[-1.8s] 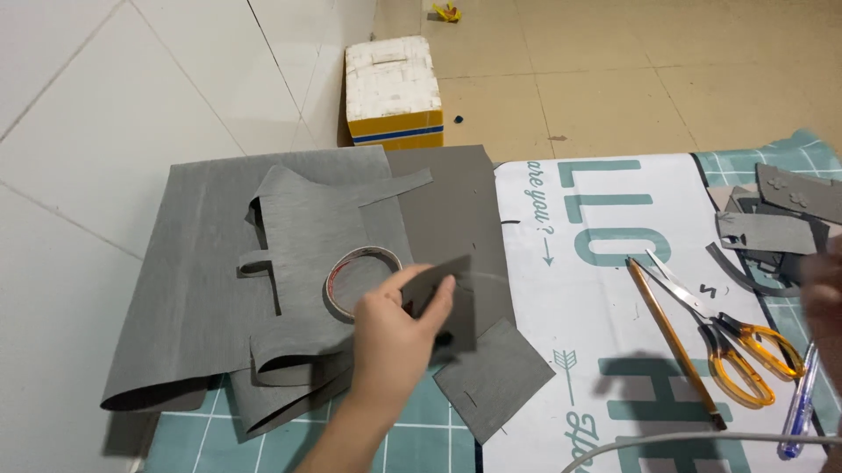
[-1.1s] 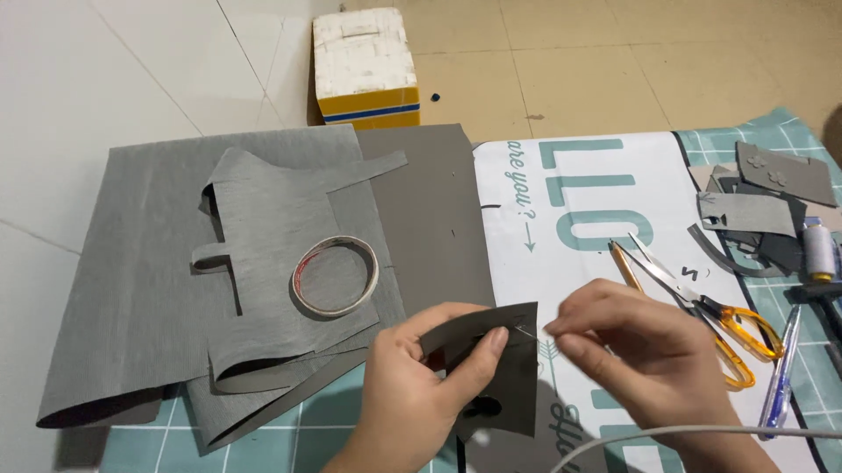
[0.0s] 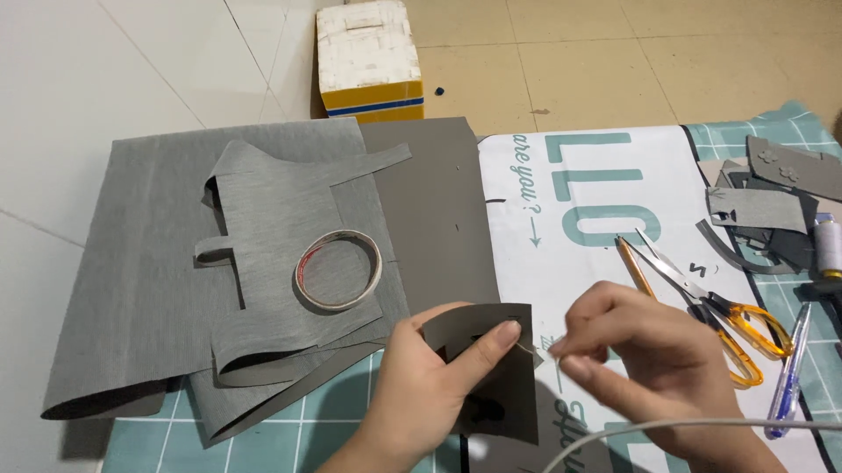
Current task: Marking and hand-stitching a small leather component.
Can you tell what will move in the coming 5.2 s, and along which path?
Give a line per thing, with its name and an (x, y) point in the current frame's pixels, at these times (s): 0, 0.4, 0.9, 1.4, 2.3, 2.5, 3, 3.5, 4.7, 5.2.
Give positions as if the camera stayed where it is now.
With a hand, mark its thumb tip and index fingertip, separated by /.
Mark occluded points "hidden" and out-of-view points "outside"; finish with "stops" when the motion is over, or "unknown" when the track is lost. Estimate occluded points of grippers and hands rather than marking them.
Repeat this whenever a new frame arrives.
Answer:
small grey leather piece with black rabbit motifs: (500, 373) (499, 363) (506, 365) (508, 365) (510, 365) (512, 366) (513, 364) (518, 355) (509, 387) (505, 390)
sewing needle with thread: (545, 351) (538, 312) (535, 330) (538, 327) (538, 325) (539, 325) (537, 325) (534, 329) (538, 343) (536, 350)
left hand: (510, 332)/(508, 348) (490, 313)/(489, 350) (500, 322)/(489, 367) (502, 323)/(496, 368) (503, 322)/(499, 367) (504, 328)/(516, 348) (511, 342)/(510, 329) (514, 350)/(514, 333) (514, 350)/(514, 344) (511, 353)/(516, 343)
right hand: (565, 368)/(563, 363) (557, 335)/(556, 325) (562, 353)/(554, 341) (565, 356)/(558, 337) (567, 356)/(558, 336) (567, 355)/(559, 335) (565, 357)/(557, 335) (559, 358)/(554, 342) (562, 366)/(556, 366) (565, 369)/(553, 370)

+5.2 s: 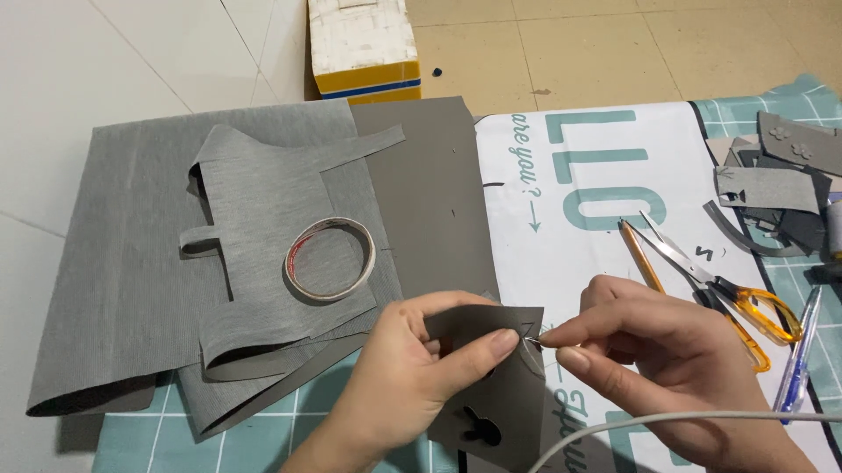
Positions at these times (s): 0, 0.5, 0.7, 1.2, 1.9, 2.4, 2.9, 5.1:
small grey leather piece with black rabbit motifs: (500, 384) (502, 396) (504, 397) (509, 402) (500, 386) (471, 359) (496, 356) (484, 365)
sewing needle with thread: (533, 340) (536, 356) (538, 358) (541, 363) (533, 341) (563, 293) hidden hidden
left hand: (506, 345)/(512, 334) (509, 356)/(522, 342) (510, 358)/(523, 346) (517, 364)/(526, 351) (509, 347)/(508, 337) (475, 316)/(469, 322) (500, 339)/(503, 342) (493, 324)/(498, 310)
right hand: (563, 360)/(550, 361) (567, 371)/(554, 374) (568, 374)/(557, 378) (559, 370)/(564, 378) (549, 356)/(544, 333) (599, 271)/(586, 265) (513, 340)/(521, 335) (727, 241)/(721, 256)

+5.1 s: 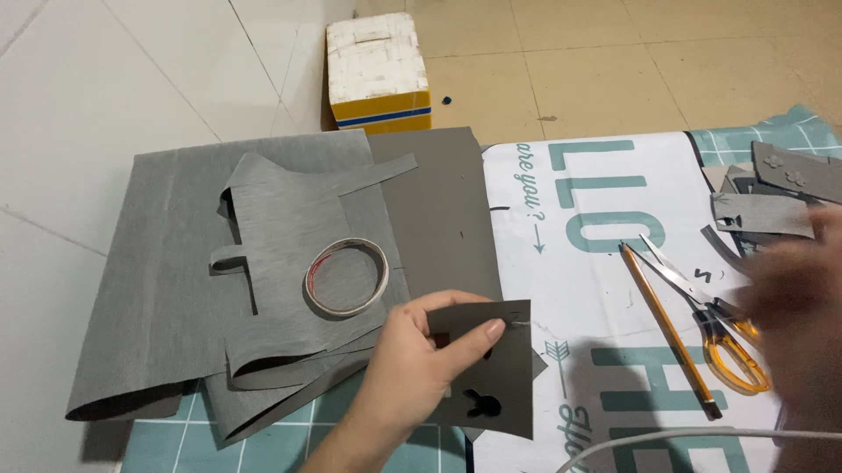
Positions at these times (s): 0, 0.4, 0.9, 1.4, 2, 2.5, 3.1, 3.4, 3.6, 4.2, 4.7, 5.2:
small grey leather piece with black rabbit motifs: (489, 372) (510, 366) (511, 349) (505, 347) (517, 331) (527, 323) (530, 329) (539, 334) stops
sewing needle with thread: hidden hidden (512, 337) (510, 340) (519, 311) (519, 314) (536, 324) stops
left hand: (497, 334)/(502, 320) (515, 353)/(520, 339) (490, 328)/(500, 318) (496, 318)/(500, 319) (485, 308)/(506, 300) (492, 311)/(505, 302) (503, 321)/(514, 306) (505, 324)/(518, 313) (506, 323)/(520, 310) (502, 321)/(515, 309) (504, 323)/(517, 309) (507, 328)/(516, 313)
right hand: (717, 258)/(712, 272) (542, 352)/(545, 352) (536, 371)/(539, 369) (532, 366)/(538, 368) (568, 317)/(591, 258) (598, 306)/(591, 279) (558, 346)/(562, 337) (557, 356)/(560, 358) (559, 357)/(561, 358) (562, 356)/(565, 354) stops

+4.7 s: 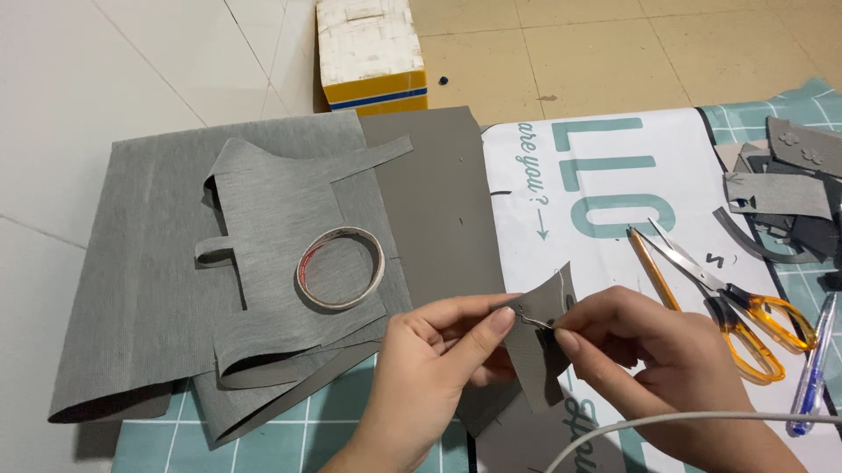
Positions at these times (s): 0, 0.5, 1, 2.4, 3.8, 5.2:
small grey leather piece with black rabbit motifs: (538, 336) (539, 337) (544, 327) (541, 330) (551, 331) (543, 379)
sewing needle with thread: (537, 323) (537, 323) (538, 329) (538, 344) (541, 335) (541, 345)
left hand: (504, 321)/(518, 305) (507, 326)/(516, 309) (513, 343)/(516, 325) (510, 337)/(508, 319) (524, 355)/(525, 333) (516, 337)/(529, 331)

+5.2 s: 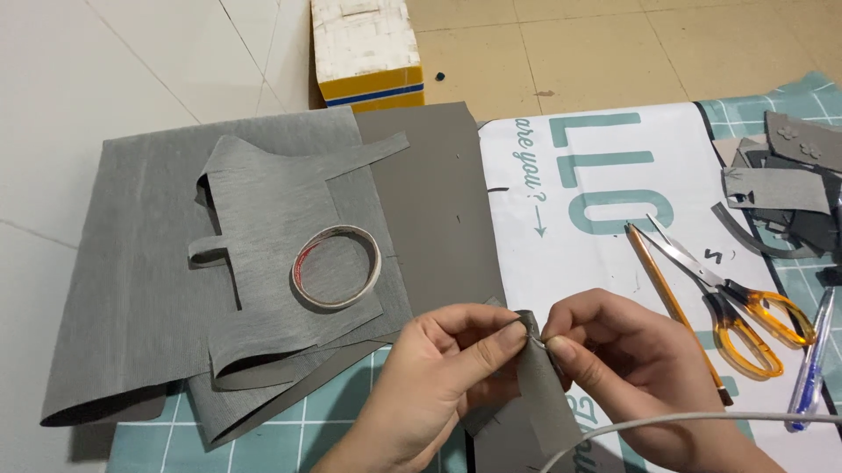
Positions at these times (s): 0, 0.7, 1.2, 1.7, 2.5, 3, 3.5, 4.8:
small grey leather piece with black rabbit motifs: (539, 376) (511, 363) (501, 304) (506, 304) (430, 257) (483, 315) (547, 326) (535, 362)
sewing needle with thread: (538, 342) (525, 339) (537, 302) (574, 319) (485, 335) hidden hidden (552, 315)
left hand: (512, 334)/(526, 327) (502, 330)/(515, 321) (458, 289)/(471, 281) (442, 276)/(453, 268) (408, 259)/(410, 241) (474, 302)/(476, 284) (530, 364)/(537, 352) (498, 328)/(502, 315)
right hand: (552, 352)/(547, 345) (537, 358)/(534, 362) (574, 319)/(552, 296) (598, 315)/(584, 320) (543, 431)/(496, 400) (564, 331)/(550, 318) (548, 358)/(554, 358) outside

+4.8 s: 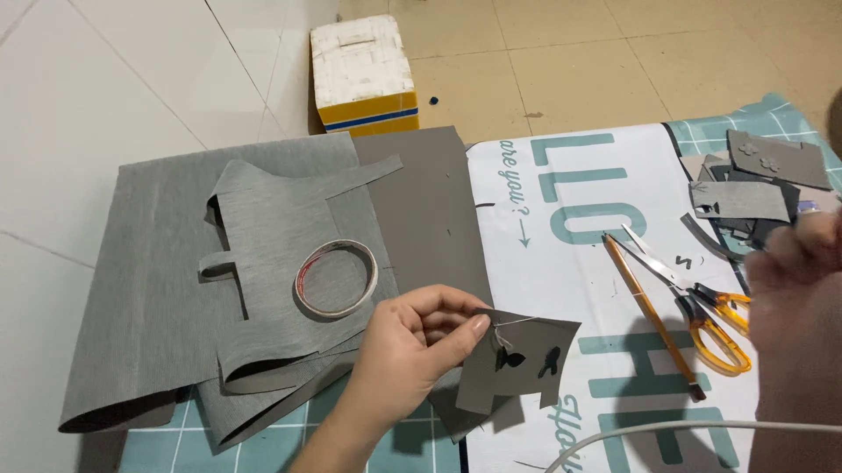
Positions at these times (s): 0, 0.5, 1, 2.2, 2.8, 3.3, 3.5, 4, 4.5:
small grey leather piece with black rabbit motifs: (516, 359) (514, 360) (508, 326) (526, 332) (526, 331) (521, 322) (526, 315) (531, 318) (528, 339)
sewing needle with thread: (539, 321) (529, 316) (516, 310) (522, 329) (524, 325) (524, 327) (524, 326) (523, 330) (528, 337)
left hand: (482, 328)/(487, 316) (481, 327)/(485, 317) (476, 317)/(482, 304) (488, 333)/(493, 314) (489, 334)/(494, 316) (494, 341)/(501, 317) (500, 346)/(509, 320) (500, 350)/(509, 324) (499, 347)/(504, 328)

